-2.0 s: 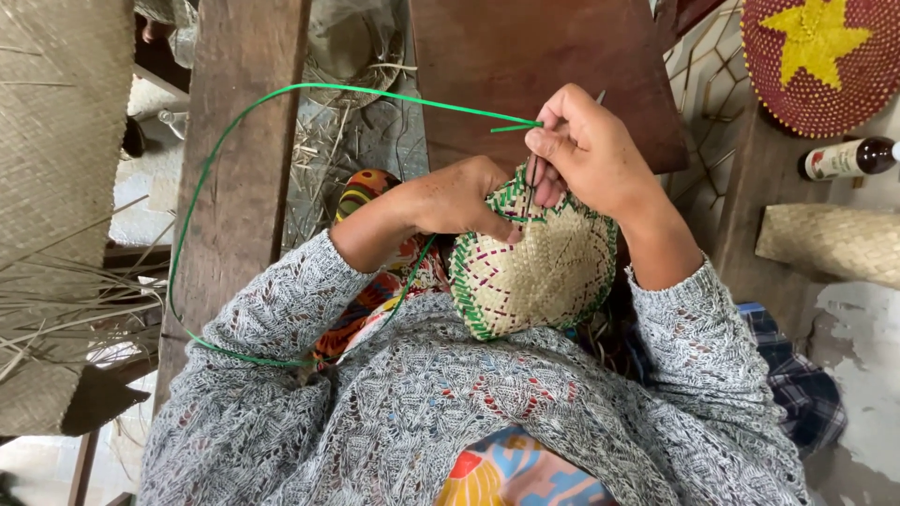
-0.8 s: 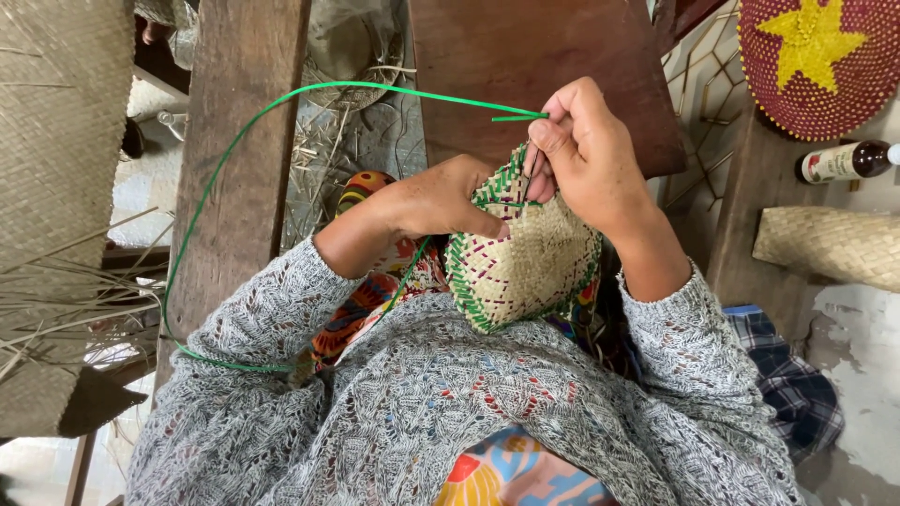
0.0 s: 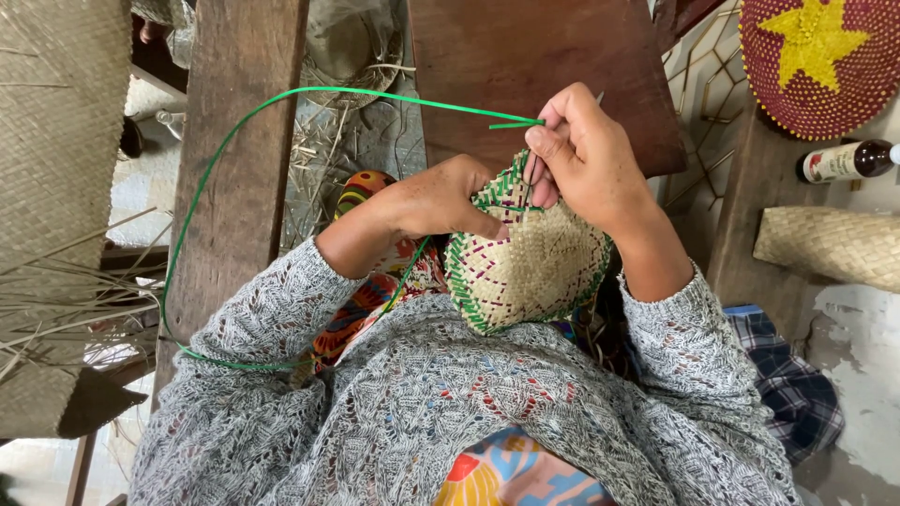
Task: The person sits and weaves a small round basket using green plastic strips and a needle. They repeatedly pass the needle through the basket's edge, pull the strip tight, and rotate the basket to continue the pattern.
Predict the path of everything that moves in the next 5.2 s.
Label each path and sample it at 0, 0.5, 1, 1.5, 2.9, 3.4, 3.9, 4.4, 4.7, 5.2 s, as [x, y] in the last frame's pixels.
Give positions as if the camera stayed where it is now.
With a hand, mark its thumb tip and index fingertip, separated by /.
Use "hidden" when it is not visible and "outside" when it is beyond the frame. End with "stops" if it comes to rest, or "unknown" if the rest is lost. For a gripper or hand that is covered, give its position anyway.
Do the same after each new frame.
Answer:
long metal needle: [530, 171] [528, 173] [530, 173] [536, 167] [554, 149] [546, 156] [544, 169] [546, 166] [547, 176] [545, 178]
long green plastic strip: [205, 174] [205, 175] [208, 177] [218, 176] [246, 168] [242, 167] [242, 167] [246, 166] [237, 176] [231, 179]
left hand: [508, 237]/[485, 222] [506, 236]/[486, 220] [504, 235]/[500, 217] [502, 231]/[485, 217] [510, 223]/[500, 215] [506, 227]/[513, 208] [498, 196]/[492, 210] stops
right hand: [532, 130]/[548, 134] [532, 134]/[547, 134] [532, 138]/[547, 139] [545, 126]/[558, 129] [574, 98]/[587, 108] [564, 114]/[575, 120] [559, 128]/[571, 131] [562, 123]/[570, 127] [554, 136]/[563, 139] [552, 142]/[560, 144]

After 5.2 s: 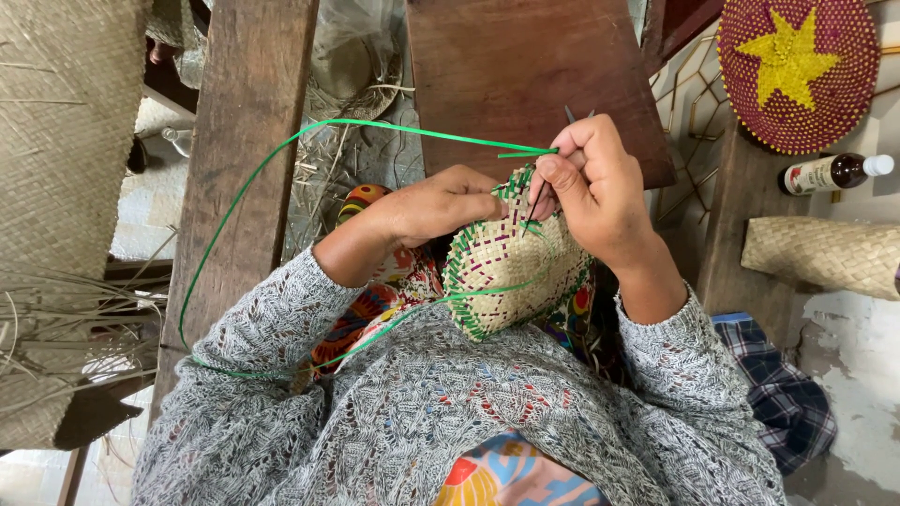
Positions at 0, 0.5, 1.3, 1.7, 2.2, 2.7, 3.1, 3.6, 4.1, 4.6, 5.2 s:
long metal needle: [540, 190] [545, 187] [548, 191] [555, 183] [555, 182] [558, 176] [555, 181] [546, 184] [540, 186] [542, 181] [543, 179]
long green plastic strip: [242, 190] [240, 185] [261, 184] [251, 175] [256, 179] [255, 173] [260, 180] stops
left hand: [492, 204]/[495, 219] [499, 209]/[495, 225] [520, 215]/[511, 231] [513, 236]/[509, 232] [512, 240]/[511, 229] [509, 239]/[518, 222] [504, 238]/[514, 221] [502, 241]/[509, 227] [502, 242]/[509, 228] [516, 210]/[497, 232] [534, 192]/[509, 230]
right hand: [545, 156]/[553, 158] [567, 147]/[576, 148] [563, 154]/[575, 157] [583, 146]/[593, 148] [577, 148]/[587, 148] [588, 140]/[598, 139] [581, 144]/[590, 145] [571, 148]/[579, 147] [552, 149]/[563, 154] [559, 139]/[570, 144] [559, 135]/[568, 138]

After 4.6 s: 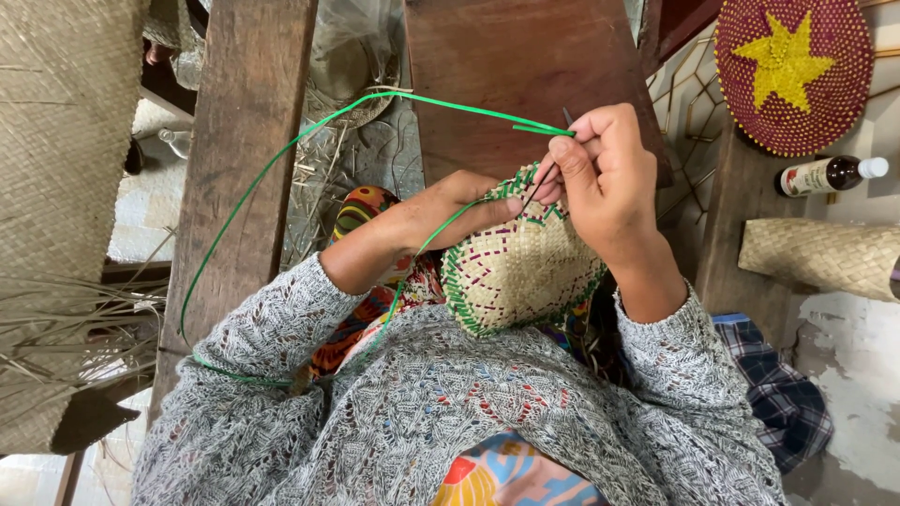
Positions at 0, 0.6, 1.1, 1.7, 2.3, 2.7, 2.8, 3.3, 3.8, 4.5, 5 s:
small round woven basket: [522, 254] [522, 254] [526, 256] [524, 253] [525, 256] [524, 257] [524, 256] [523, 257] [524, 254] [531, 262] [536, 268]
long green plastic strip: [257, 181] [256, 179] [251, 182] [243, 179] [258, 178] [266, 176] [265, 177] [264, 177] [272, 179] [274, 176] [281, 172]
left hand: [516, 206]/[497, 229] [534, 188]/[509, 226] [525, 180]/[537, 206] [529, 166]/[518, 211] [523, 241]/[521, 227] [515, 237]/[521, 221] [514, 237]/[521, 222] [511, 242]/[526, 222] [508, 234]/[525, 215] [515, 232]/[525, 218] [517, 236]/[527, 230]
right hand: [560, 134]/[570, 140] [560, 131]/[569, 134] [555, 132]/[566, 135] [554, 132]/[563, 136] [571, 124]/[585, 131] [574, 127]/[584, 130] [573, 128]/[583, 132] [569, 130]/[578, 134] [574, 131]/[582, 135] [543, 129]/[554, 131] [533, 142]/[541, 141]

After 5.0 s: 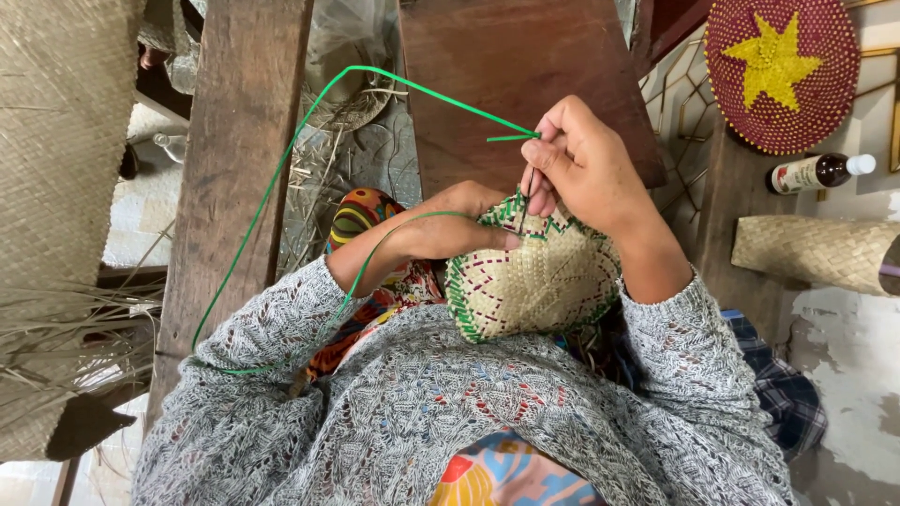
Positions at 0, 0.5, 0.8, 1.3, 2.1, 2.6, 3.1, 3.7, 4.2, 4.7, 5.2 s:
long metal needle: [529, 186] [526, 189] [523, 195] [518, 210] [516, 191] [516, 184] [517, 181] [520, 182] [524, 168] stops
long green plastic strip: [277, 174] [278, 172] [278, 174] [206, 179] [208, 179] [208, 179] [210, 178] [210, 180] [239, 172] [250, 172] [250, 172]
left hand: [512, 237]/[521, 231] [508, 235]/[517, 228] [503, 237]/[515, 227] [513, 229]/[524, 219] [507, 230]/[519, 211] [507, 238]/[492, 225] [511, 228]/[486, 224] [519, 231]/[482, 226] [512, 229]/[493, 225] [511, 234]/[489, 229] [512, 233]/[476, 226]
right hand: [527, 144]/[534, 142] [521, 150]/[530, 144] [519, 153]/[528, 147] [512, 175]/[521, 169] [503, 149]/[514, 156] [512, 144]/[519, 146] [512, 145]/[520, 143] [510, 158]/[523, 149] [532, 123]/[542, 120] [545, 125]/[561, 122] [539, 135]/[556, 129]

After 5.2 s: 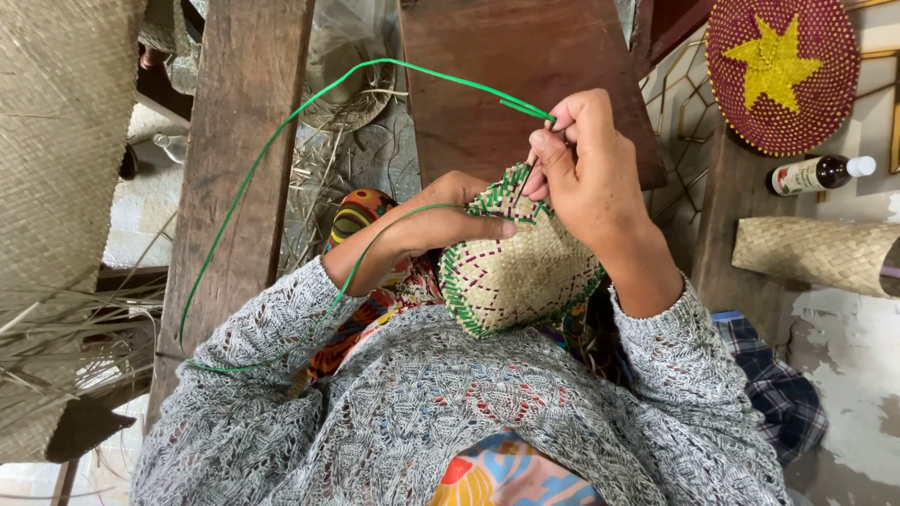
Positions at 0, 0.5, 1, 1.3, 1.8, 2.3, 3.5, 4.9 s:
long green plastic strip: [250, 171] [253, 172] [225, 178] [219, 177] [227, 176] [225, 178] [219, 181] [242, 172]
left hand: [513, 232]/[477, 226] [509, 232]/[476, 223] [512, 240]/[467, 218] [512, 238]/[471, 218] [508, 243]/[469, 221] [511, 248]/[474, 225] [511, 237]/[521, 224] [522, 207]/[522, 200]
right hand: [540, 134]/[557, 128] [544, 135]/[560, 132] [532, 140]/[548, 135] [525, 148]/[539, 143] [533, 138]/[549, 132] [530, 148]/[546, 142] [527, 151]/[538, 143] [545, 141]/[562, 135]

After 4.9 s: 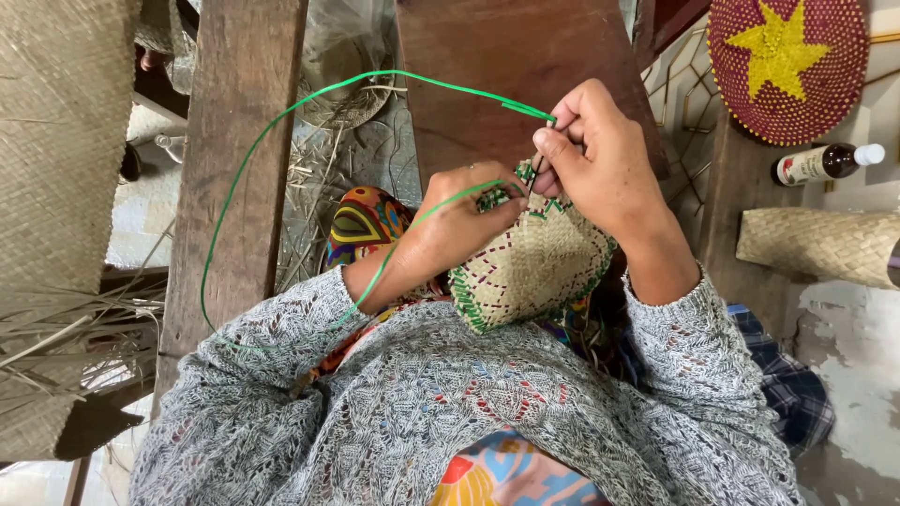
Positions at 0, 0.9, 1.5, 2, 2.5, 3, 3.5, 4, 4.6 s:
long metal needle: [539, 164] [534, 172] [534, 177] [529, 180] [528, 181] [521, 185] stops
long green plastic strip: [238, 171] [228, 175] [223, 176] [213, 174] stops
left hand: [520, 202]/[521, 195] [525, 204]/[509, 188] [523, 232]/[522, 161] [511, 226]/[525, 142] [519, 216]/[523, 155] [514, 220]/[522, 170] [515, 229]/[483, 231] [515, 241]/[507, 212] [507, 235]/[505, 226]
right hand: [543, 135]/[560, 128] [534, 144]/[550, 140] [537, 140]/[551, 136] [528, 147]/[544, 141] [527, 152]/[544, 147] [523, 156]/[534, 152] [520, 152]/[527, 145] [523, 152]/[531, 145] [514, 157]/[522, 151]

